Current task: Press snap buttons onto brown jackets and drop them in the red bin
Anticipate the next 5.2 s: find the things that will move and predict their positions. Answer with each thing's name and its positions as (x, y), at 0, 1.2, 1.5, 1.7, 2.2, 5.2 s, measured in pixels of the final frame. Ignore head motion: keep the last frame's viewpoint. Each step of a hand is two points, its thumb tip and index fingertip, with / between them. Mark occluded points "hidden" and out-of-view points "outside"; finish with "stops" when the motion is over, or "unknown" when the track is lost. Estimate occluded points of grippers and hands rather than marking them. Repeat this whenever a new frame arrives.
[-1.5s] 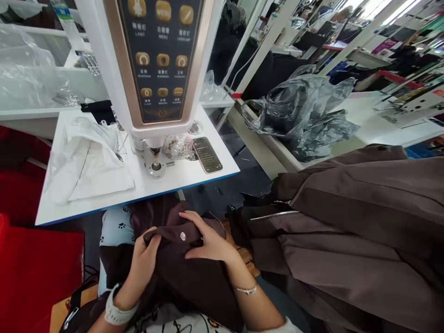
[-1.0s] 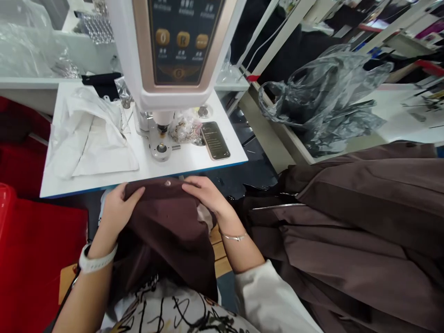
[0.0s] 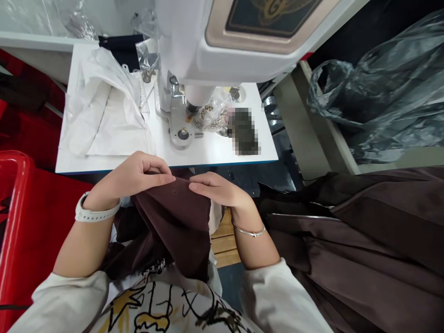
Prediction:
brown jacket: (170, 222) (178, 184) (179, 186) (179, 185) (180, 215) (176, 197)
left hand: (174, 180)/(168, 186) (183, 124)/(182, 129) (184, 125)/(183, 127) (183, 124)/(182, 128) (186, 186)/(184, 190) (141, 201)/(146, 195)
right hand: (188, 186)/(203, 195) (188, 129)/(184, 129) (187, 130)/(187, 132) (189, 130)/(188, 132) (198, 145)/(199, 140) (201, 105)/(195, 92)

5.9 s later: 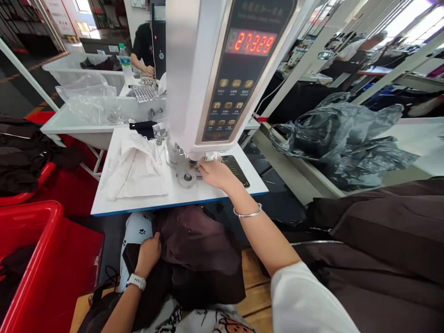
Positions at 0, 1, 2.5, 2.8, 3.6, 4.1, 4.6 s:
brown jacket: (194, 254) (197, 259) (204, 247) (235, 248) (206, 260) (190, 267) (200, 266)
metal snap button: (199, 165) (188, 177) stops
left hand: (157, 241)/(158, 237) (158, 240)/(159, 238) (146, 208)/(154, 204) (179, 262)/(179, 251) unknown
right hand: (201, 167)/(200, 169) (189, 175)/(195, 179) (301, 258)/(291, 233) (359, 271)/(338, 233) unknown

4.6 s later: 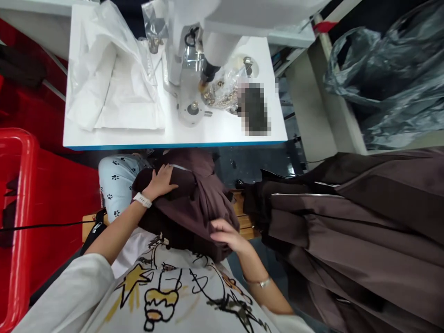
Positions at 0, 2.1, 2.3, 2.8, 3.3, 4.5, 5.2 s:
brown jacket: (191, 203) (152, 206) (156, 207) (162, 197) (167, 189) (193, 139) (189, 139)
left hand: (176, 187)/(174, 170) (57, 143)/(70, 134) (118, 155)/(127, 148) (127, 170)/(132, 158) (134, 163)/(140, 157) unknown
right hand: (210, 233)/(216, 236) (193, 191)/(185, 186) (157, 194)/(154, 167) (175, 159)/(176, 160) (157, 195)/(156, 191) (201, 96)/(199, 99) (197, 97)/(194, 83)

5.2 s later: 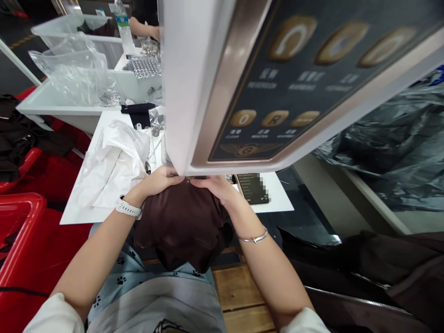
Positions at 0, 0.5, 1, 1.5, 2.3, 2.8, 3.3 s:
brown jacket: (182, 222) (183, 222) (187, 255) (175, 256) (177, 257) outside (161, 296)
left hand: (188, 177)/(194, 175) (186, 177)/(191, 179) (181, 258)/(176, 266) (150, 279)/(147, 266) (149, 290)/(155, 278) unknown
right hand: (190, 181)/(188, 168) (191, 182)/(188, 173) (191, 244)/(189, 243) (180, 267)/(180, 264) (193, 287)/(202, 286) outside (187, 258)/(186, 260)

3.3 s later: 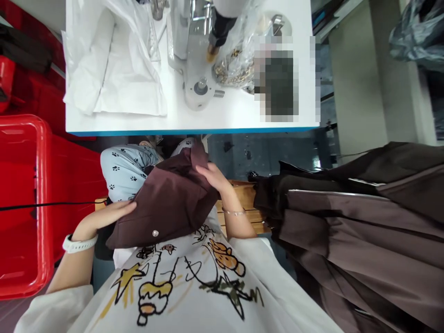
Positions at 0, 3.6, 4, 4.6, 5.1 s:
brown jacket: (170, 199) outside stops
left hand: (136, 204)/(139, 208) (332, 163)/(336, 154) (158, 168)/(161, 166) (140, 169)/(136, 158) (145, 172)/(142, 161)

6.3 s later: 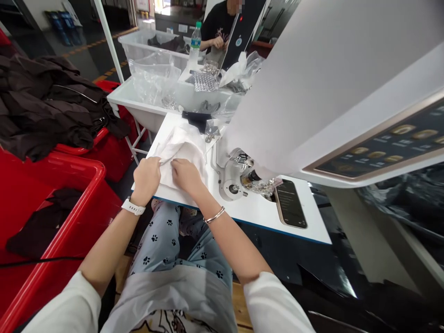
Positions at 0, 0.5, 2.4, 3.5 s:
left hand: (159, 163)/(161, 160) (154, 165)/(163, 156) (173, 159)/(168, 154) (183, 162)/(184, 156)
right hand: (176, 169)/(170, 166) (167, 161)/(170, 157) (175, 157)/(182, 155) unknown

